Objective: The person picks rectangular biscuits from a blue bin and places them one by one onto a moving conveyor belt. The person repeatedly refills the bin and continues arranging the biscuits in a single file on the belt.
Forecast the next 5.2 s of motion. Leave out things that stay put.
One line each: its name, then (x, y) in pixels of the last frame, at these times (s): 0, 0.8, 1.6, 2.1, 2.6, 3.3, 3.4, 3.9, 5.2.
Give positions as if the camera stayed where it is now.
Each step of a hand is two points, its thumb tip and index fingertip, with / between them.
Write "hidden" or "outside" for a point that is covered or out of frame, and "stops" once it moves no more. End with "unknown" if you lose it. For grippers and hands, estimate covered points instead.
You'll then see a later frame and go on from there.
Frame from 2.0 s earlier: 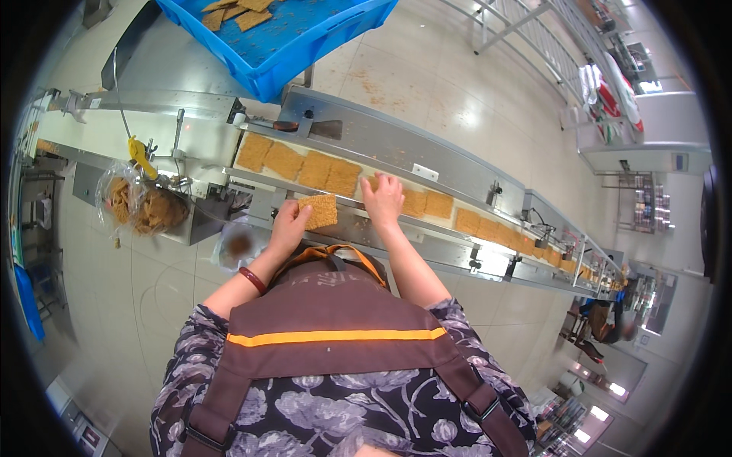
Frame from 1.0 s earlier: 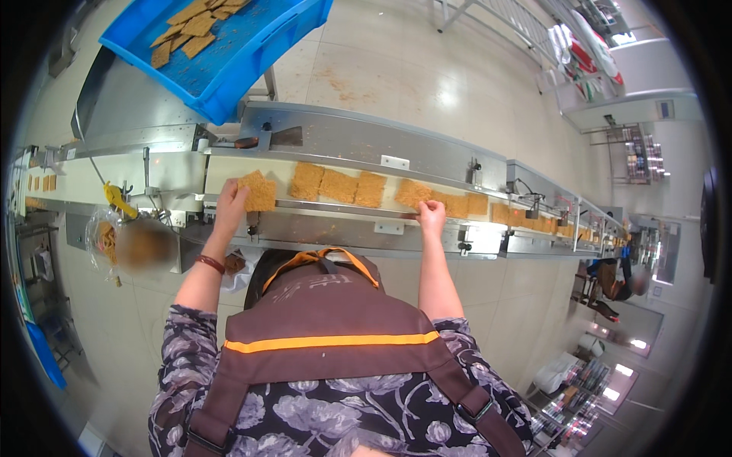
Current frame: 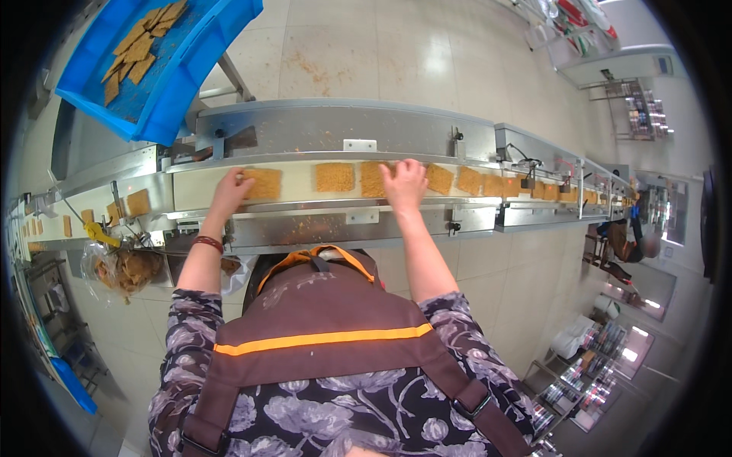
blue plastic bin: (151, 59) (151, 59) (146, 42) (124, 44) (135, 52) (133, 53) (137, 52) (154, 76) (154, 76)
left hand: (252, 180)/(245, 174) (282, 199)/(276, 185) (110, 93)/(111, 99) (102, 135)/(95, 126) (97, 111)/(100, 109) (153, 91)/(142, 100) (146, 96)/(141, 104) (155, 104)/(150, 109) (209, 186)/(225, 174)
right hand: (388, 171)/(401, 166) (421, 185)/(423, 187) (182, 58)/(215, 53) (223, 109)/(240, 85) (161, 91)/(188, 82) (158, 91)/(174, 88) (155, 94)/(171, 89) (244, 128)/(248, 128) (489, 190)/(495, 191)

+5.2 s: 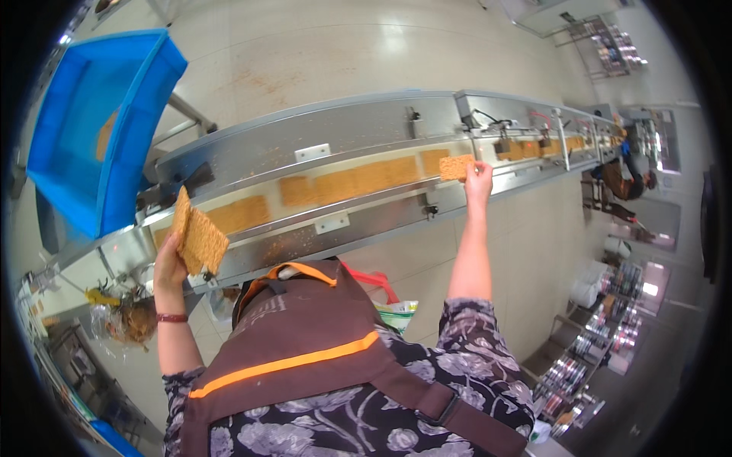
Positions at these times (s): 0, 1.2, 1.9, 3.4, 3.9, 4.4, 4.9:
stack of biscuits: (199, 236) (211, 240) (259, 246) (299, 229) (259, 249) (186, 244) (194, 234)
rectangular biscuit: hidden hidden hidden (293, 206) (306, 195) hidden hidden
left hand: (177, 232)/(190, 215) (203, 240)/(205, 228) (257, 242)/(256, 224) (288, 229)/(283, 189) (245, 247)/(241, 226) (176, 246)/(170, 235) (182, 235)/(177, 223)
right hand: (461, 165)/(468, 163) (239, 219)/(244, 216) (284, 197)/(286, 196) (318, 195)/(316, 195) (308, 184)/(308, 181) (323, 181)/(326, 170) (285, 218)/(290, 196)

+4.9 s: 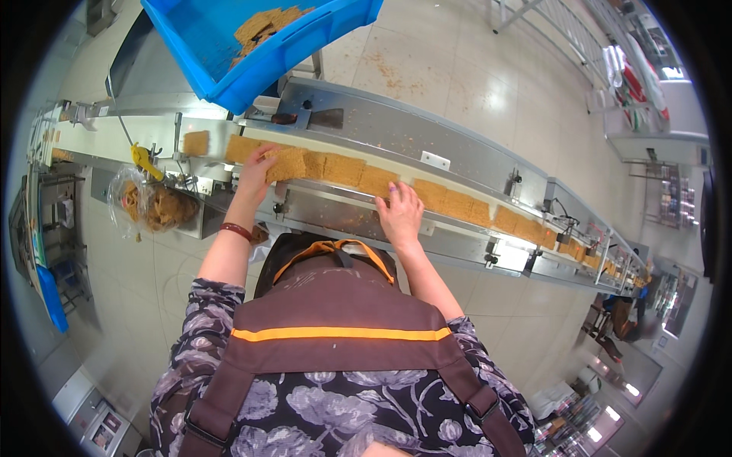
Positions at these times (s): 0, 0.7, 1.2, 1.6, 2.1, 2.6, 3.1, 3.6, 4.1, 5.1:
stack of biscuits: (285, 165) (240, 149) hidden hidden hidden hidden hidden hidden hidden hidden
stack of biscuits: hidden hidden hidden hidden hidden (245, 14) (317, 160) (243, 216) (239, 229) (356, 207)
rectangular biscuit: hidden hidden hidden hidden hidden hidden hidden hidden (231, 131) (447, 191)
left hand: (273, 158)/(273, 145) (231, 142)/(229, 131) (257, 36)/(246, 34) (272, 54)/(248, 62) (265, 55)/(252, 66) (244, 21)/(237, 2) (318, 155)/(320, 145) (241, 213)/(248, 204) (236, 227)/(243, 220) (365, 202)/(367, 193)
right hand: (381, 200)/(395, 185) (401, 194)/(411, 183) (407, 189)/(417, 179) (415, 202)/(425, 195) (417, 206)/(426, 201) (417, 201)/(424, 196) (383, 167)/(381, 166) (256, 156)/(261, 147) (241, 134)/(237, 116) (460, 197)/(452, 200)

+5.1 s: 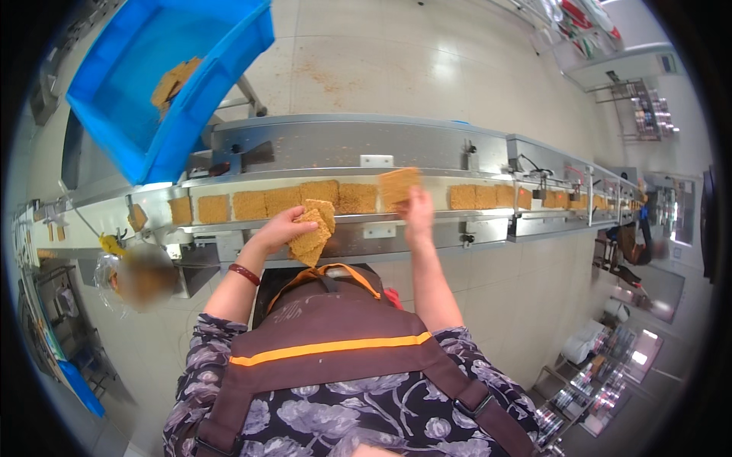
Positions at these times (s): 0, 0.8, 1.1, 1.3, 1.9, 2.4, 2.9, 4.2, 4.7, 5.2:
stack of biscuits: (311, 231) (334, 235) (285, 244) (271, 250) (270, 232) (246, 247) (218, 216) (278, 220) (230, 228) (210, 224)
rectangular biscuit: hidden (353, 202) (321, 197) (286, 189) hidden hidden hidden hidden hidden hidden
rectangular biscuit: hidden hidden hidden hidden (284, 213) (262, 201) hidden hidden hidden hidden
left hand: (317, 224)/(318, 214) (338, 227)/(338, 216) (277, 233)/(285, 226) (258, 241)/(269, 234) (255, 226)/(261, 218) (237, 249)/(237, 233) (210, 220)/(208, 205) (265, 221)/(264, 206) (220, 231)/(216, 220) (198, 228)/(196, 219)
right hand: (414, 188)/(408, 193) (367, 196)/(363, 198) (333, 189)/(331, 192) (297, 186)/(301, 184) (296, 208)/(297, 209) (270, 203)/(280, 198) (264, 194)/(280, 180) (382, 197)/(396, 184) (413, 201)/(423, 189) (361, 197)/(367, 191)

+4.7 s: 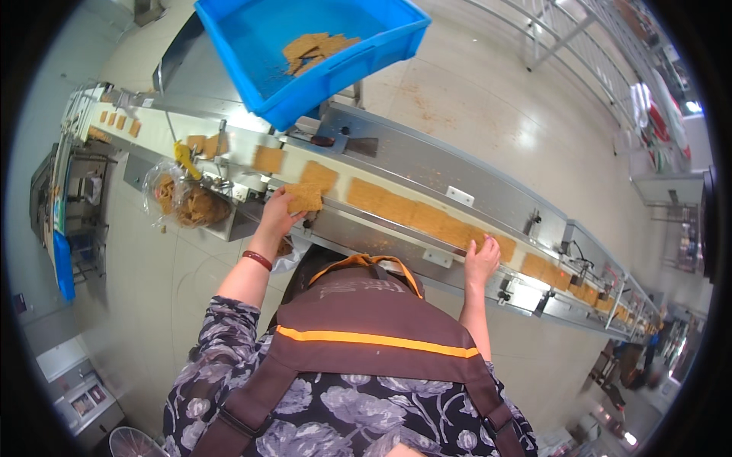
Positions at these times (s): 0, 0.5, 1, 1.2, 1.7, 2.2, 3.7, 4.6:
stack of biscuits: (304, 198) (285, 186) (291, 167) (294, 168) (279, 158) hidden hidden hidden
stack of biscuits: hidden hidden hidden hidden hidden hidden (329, 96) (379, 229)
left hand: (294, 196)/(293, 185) (273, 184)/(273, 176) (279, 165)/(279, 157) (284, 168)/(285, 160) (267, 157)/(267, 149) (253, 141)/(246, 128) (320, 81)/(332, 71) (371, 213)/(377, 213)
right hand: (472, 243)/(484, 236) (432, 221)/(438, 218) (411, 218)/(417, 214) (407, 217)/(413, 213) (409, 219)/(414, 217) (415, 221)/(420, 220) (405, 200)/(415, 186) (480, 235)/(480, 234)

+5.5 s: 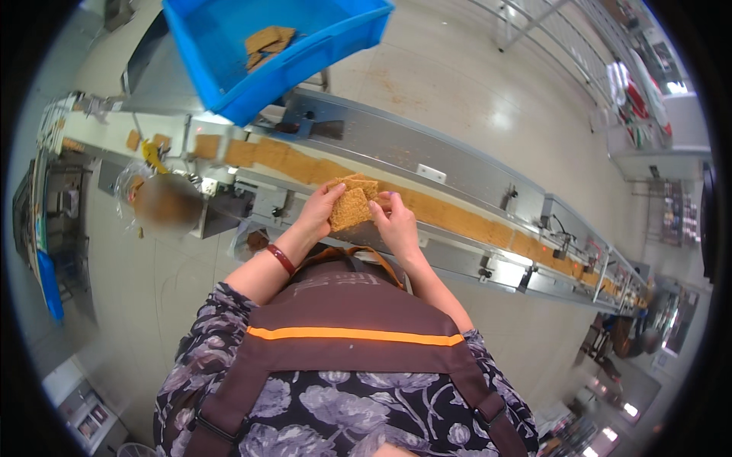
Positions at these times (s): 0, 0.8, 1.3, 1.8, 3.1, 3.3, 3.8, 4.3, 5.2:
stack of biscuits: (352, 203) (262, 196) (251, 200) (274, 200) (323, 199) (323, 198) (324, 202) (327, 206) (283, 213)
rectangular biscuit: hidden (322, 173) (267, 152) hidden hidden hidden hidden hidden hidden
left hand: (343, 185)/(350, 182) (244, 194)/(250, 194) (235, 197)/(242, 199) (257, 193)/(266, 192) (311, 198)/(314, 191) (311, 197)/(313, 191) (313, 198)/(316, 193) (306, 200)/(315, 198) (271, 215)/(273, 210)
right hand: (373, 204)/(382, 199) (336, 177)/(338, 177) (274, 155)/(279, 155) (299, 178)/(303, 181) (352, 196)/(346, 200) (355, 195)/(351, 196) (374, 187)/(369, 186) (344, 207)/(344, 209) (318, 179)/(318, 179)

